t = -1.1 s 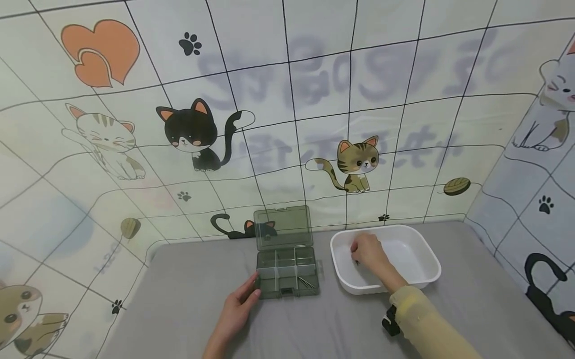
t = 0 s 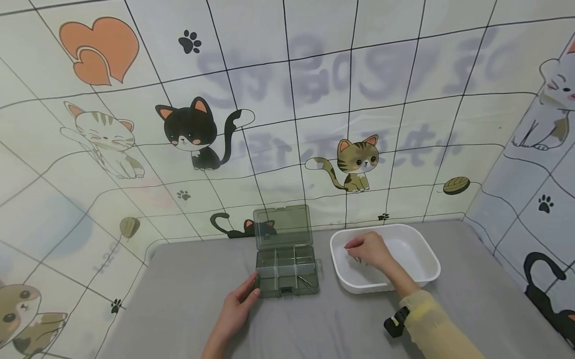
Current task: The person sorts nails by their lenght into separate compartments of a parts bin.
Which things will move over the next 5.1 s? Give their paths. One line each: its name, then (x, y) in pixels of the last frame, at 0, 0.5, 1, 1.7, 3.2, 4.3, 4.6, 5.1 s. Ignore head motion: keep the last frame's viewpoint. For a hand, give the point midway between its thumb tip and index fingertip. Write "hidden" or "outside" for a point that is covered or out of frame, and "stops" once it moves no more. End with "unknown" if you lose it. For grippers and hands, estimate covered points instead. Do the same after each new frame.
metal nail: (346, 248) (346, 245) (335, 245) (311, 258) hidden hidden hidden hidden
right hand: (351, 251) (351, 247) (340, 248) (318, 261) (358, 253) (375, 260) (374, 262) (373, 264)

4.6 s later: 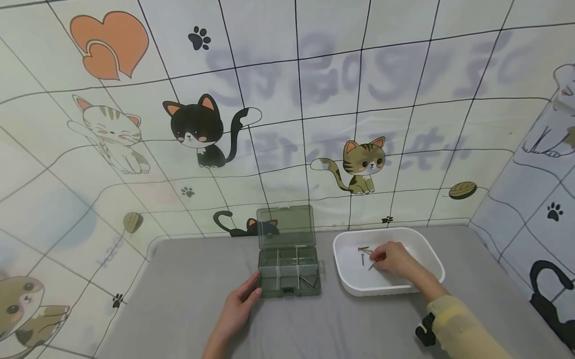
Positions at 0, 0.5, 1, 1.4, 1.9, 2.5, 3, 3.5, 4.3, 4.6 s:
metal nail: (372, 265) (370, 266) (367, 265) (367, 264) (367, 263) (359, 255) (338, 255) (306, 262) (287, 272) (288, 275)
right hand: (377, 265) (376, 267) (374, 266) (374, 265) (373, 263) (367, 258) (348, 257) (315, 266) (293, 273) (297, 270)

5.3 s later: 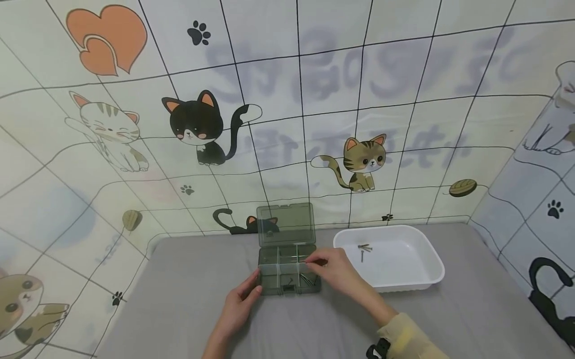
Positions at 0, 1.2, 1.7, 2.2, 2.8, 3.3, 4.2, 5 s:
metal nail: (362, 256) (362, 256) (362, 256) (362, 256) (363, 258) (358, 260) (355, 255) (348, 246)
right hand: (308, 265) (370, 241) (368, 248) (365, 254) (366, 255) (366, 261) (363, 259) (358, 250)

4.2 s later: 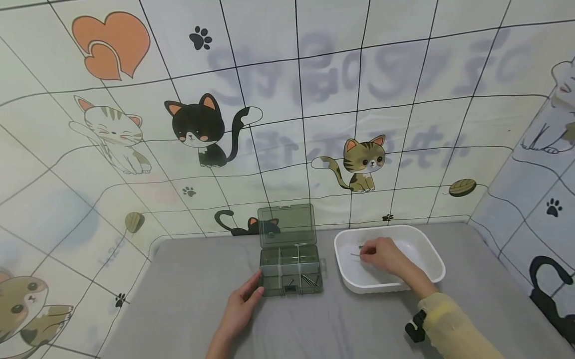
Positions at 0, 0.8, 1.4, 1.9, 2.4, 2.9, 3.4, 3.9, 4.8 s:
metal nail: (356, 255) (349, 246) (331, 254) (321, 258) (302, 262) (291, 267) (289, 268) hidden hidden
right hand: (364, 259) (358, 250) (342, 257) (330, 260) (311, 265) (299, 271) (297, 271) (309, 264) (348, 253)

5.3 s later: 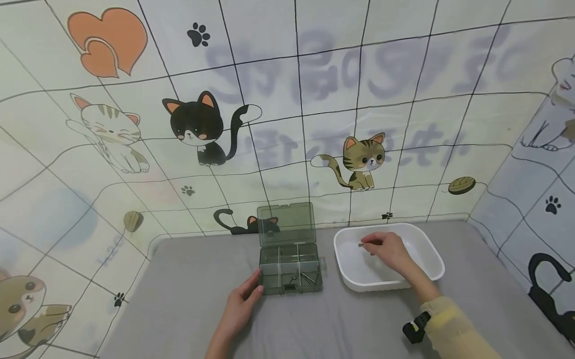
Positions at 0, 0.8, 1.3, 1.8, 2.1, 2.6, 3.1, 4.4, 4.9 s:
metal nail: (367, 245) (367, 245) (367, 245) (365, 246) (363, 248) (359, 251) (357, 246) (320, 243) (294, 256)
right hand: (367, 246) (377, 244) (374, 247) (372, 251) (372, 253) (369, 253) (366, 249) (331, 247) (304, 260)

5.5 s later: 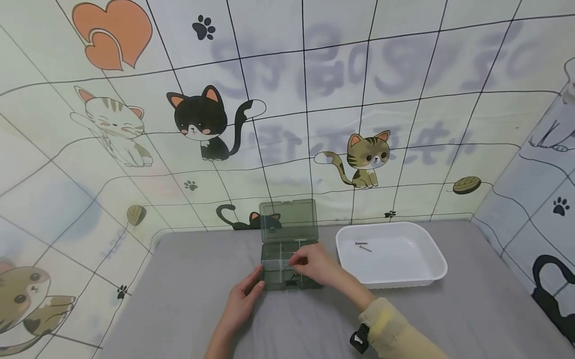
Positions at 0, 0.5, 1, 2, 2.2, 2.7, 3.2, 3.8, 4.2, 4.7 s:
right hand: (296, 267) (300, 266) (313, 254) (367, 247) (369, 249) (369, 252) (370, 253) (370, 254) (369, 251) (365, 253)

